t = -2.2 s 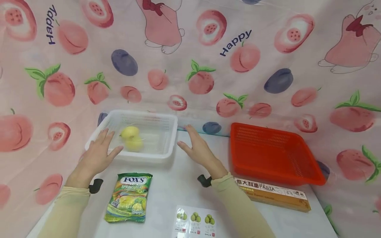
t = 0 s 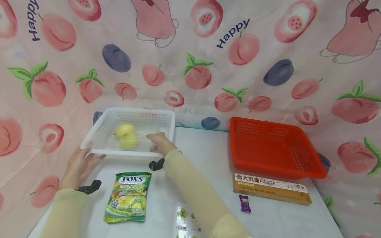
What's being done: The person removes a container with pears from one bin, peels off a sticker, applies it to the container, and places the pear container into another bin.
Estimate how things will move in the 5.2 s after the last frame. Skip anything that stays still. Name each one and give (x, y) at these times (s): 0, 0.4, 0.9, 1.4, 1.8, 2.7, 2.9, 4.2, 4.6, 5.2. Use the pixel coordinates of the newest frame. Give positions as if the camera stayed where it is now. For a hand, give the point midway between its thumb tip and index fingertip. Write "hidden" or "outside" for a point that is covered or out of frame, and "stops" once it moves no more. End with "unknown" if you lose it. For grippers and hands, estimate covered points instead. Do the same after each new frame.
clear plastic container of pears: (136, 134) (136, 135) (138, 129) (154, 126) (188, 130) (202, 162) (200, 167) (200, 163) stops
left hand: (92, 142) (93, 142) (92, 142) (92, 141) (91, 140) (92, 140) (91, 140) (84, 142) (125, 145) (174, 187)
right hand: (155, 135) (156, 133) (158, 129) (181, 127) (215, 134) (233, 166) (230, 171) (230, 169) (239, 169) (217, 192)

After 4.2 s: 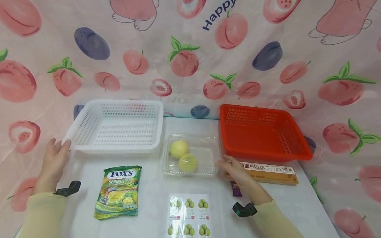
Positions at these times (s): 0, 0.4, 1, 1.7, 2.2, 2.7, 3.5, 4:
left hand: (64, 139) (109, 141) (164, 180) (176, 192) (176, 194) (175, 195) (177, 195) (179, 191)
right hand: (221, 158) (229, 158) (208, 182) (200, 192) (200, 193) (198, 193) (194, 192) (189, 191)

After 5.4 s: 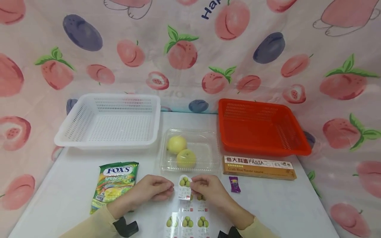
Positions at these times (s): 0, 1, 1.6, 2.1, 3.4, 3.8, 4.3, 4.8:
pear label sticker: (185, 188) (196, 142) (195, 143) stops
left hand: (173, 184) (191, 140) (192, 141) (189, 143) (161, 157) (164, 155) (166, 151) (167, 149)
right hand: (191, 182) (201, 139) (200, 140) (197, 141) (272, 137) (308, 136) (308, 141) (307, 141)

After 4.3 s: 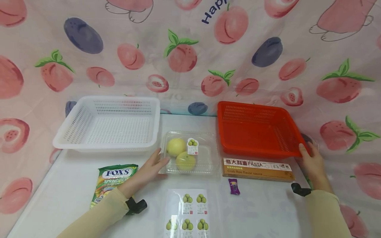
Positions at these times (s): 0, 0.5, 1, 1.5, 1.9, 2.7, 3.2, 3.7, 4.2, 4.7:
clear plastic container of pears: (189, 153) (189, 152) (189, 152) (190, 152) (192, 144) (238, 114) (258, 112) (258, 121) (257, 126) (257, 128)
pear label sticker: (193, 146) (192, 146) (192, 144) (194, 144) (194, 137) (236, 105) (258, 102) (258, 113) (257, 118) (257, 122)
left hand: (166, 153) (166, 151) (167, 149) (167, 147) (164, 140) (208, 110) (233, 107) (237, 115) (238, 119) (236, 123)

